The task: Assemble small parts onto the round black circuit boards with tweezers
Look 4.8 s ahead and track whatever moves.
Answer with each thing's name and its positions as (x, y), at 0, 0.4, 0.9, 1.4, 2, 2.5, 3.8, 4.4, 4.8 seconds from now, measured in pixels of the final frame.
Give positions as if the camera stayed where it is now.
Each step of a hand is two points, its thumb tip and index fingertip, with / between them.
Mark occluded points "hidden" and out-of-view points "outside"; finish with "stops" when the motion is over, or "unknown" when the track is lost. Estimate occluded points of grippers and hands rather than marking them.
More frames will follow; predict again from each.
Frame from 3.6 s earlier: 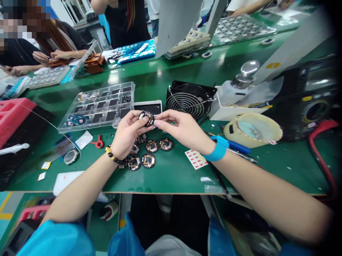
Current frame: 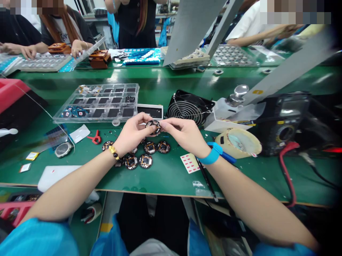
right hand: (160, 124)/(156, 127) (160, 126)/(157, 127) (160, 128)/(156, 128) (159, 127)/(156, 128) (161, 122)/(157, 124) (161, 126)/(156, 125) (162, 119)/(158, 120) (167, 125)/(163, 128) (164, 125)/(161, 128)

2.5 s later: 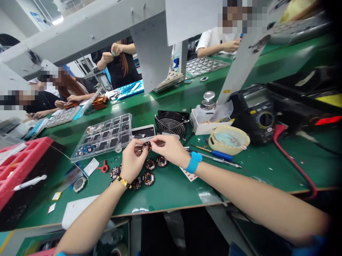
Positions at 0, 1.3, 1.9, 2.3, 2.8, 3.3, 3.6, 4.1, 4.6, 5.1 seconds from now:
round black circuit board: (146, 146) (144, 144) (144, 146) (143, 145) (141, 142) (141, 143) (142, 144) (141, 144) (142, 145) (144, 146)
left hand: (149, 146)/(146, 146) (147, 143)/(140, 143) (148, 143)/(142, 144) (146, 143)/(141, 143) (142, 141)/(138, 141) (144, 142)/(139, 141) (144, 143)/(144, 138) (144, 142)/(140, 141) (146, 144)/(140, 143) (146, 145)/(141, 145)
right hand: (152, 144)/(148, 144) (149, 139)/(147, 141) (154, 142)/(152, 145) (152, 143)/(150, 146) (150, 148)/(148, 151) (150, 144)/(149, 144) (151, 136)/(149, 139) (148, 144)/(145, 143) stops

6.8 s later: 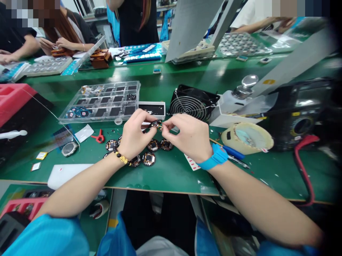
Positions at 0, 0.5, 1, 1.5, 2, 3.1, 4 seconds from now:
round black circuit board: (156, 127) (155, 124) (156, 124) (152, 118) (150, 116) (152, 120) (153, 123)
left hand: (154, 125)/(155, 124) (157, 124)/(153, 122) (160, 124)/(152, 122) (158, 117)/(149, 116) (155, 114)/(147, 112) (155, 120)/(150, 117) (156, 122)/(150, 121)
right hand: (168, 125)/(167, 129) (165, 127)/(165, 131) (164, 129)/(165, 133) (161, 137)/(161, 141) (168, 127)/(163, 129) (161, 123)/(156, 120) (162, 124)/(155, 124)

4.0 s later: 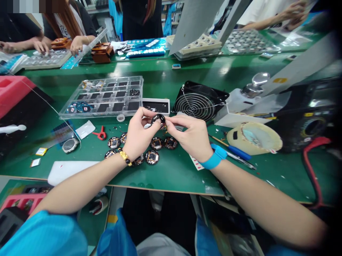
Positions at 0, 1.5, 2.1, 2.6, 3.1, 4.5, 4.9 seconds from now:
round black circuit board: (159, 121) (155, 116) (155, 116) (69, 82) (76, 84) (92, 84) (138, 102)
left hand: (162, 120)/(156, 118) (159, 115)/(152, 112) (157, 117)/(158, 113) (66, 74)/(65, 79) (74, 80)/(71, 81) (94, 78)/(93, 76) (144, 102)/(143, 91)
right hand: (168, 122)/(160, 121) (163, 118)/(162, 115) (160, 115)/(161, 113) (116, 75)/(116, 76) (120, 74)/(120, 76) (122, 85)/(121, 87) (157, 96)/(152, 100)

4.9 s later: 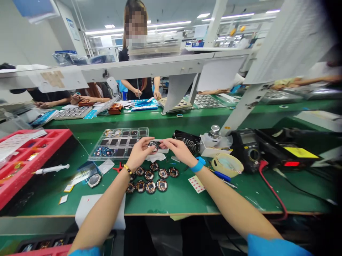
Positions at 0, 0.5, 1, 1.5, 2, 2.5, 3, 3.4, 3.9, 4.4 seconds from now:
round black circuit board: (153, 146) (166, 151) (163, 149) (165, 152) stops
left hand: (157, 146)/(155, 139) (169, 156)/(168, 145) (166, 158)/(162, 144) (166, 161)/(164, 146) stops
right hand: (164, 142)/(159, 143) (169, 147)/(165, 148) (169, 149)/(166, 147) (170, 149)/(166, 149) (170, 149)/(167, 151) (172, 149)/(170, 151) (171, 149)/(168, 149) (171, 149)/(169, 151) stops

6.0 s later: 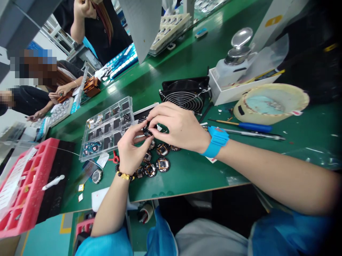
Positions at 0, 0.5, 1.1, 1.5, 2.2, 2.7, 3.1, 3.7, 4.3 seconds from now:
round black circuit board: (147, 130) (142, 125) (141, 124) (140, 124) (142, 125) (149, 133) (174, 160) (195, 171) (206, 157)
left hand: (153, 137)/(147, 122) (149, 134)/(138, 118) (147, 134)/(136, 116) (147, 134)/(136, 115) (148, 135)/(138, 116) (154, 144)/(148, 123) (175, 170)/(179, 150) (193, 180)/(201, 159) (174, 156)/(172, 135)
right hand: (153, 126)/(152, 131) (150, 133)/(149, 134) (149, 121)/(153, 123) (147, 120)/(154, 120) (148, 117)/(152, 118) (149, 104)/(164, 116) (221, 165)/(208, 139) (299, 189)/(278, 174) (206, 167)/(204, 156)

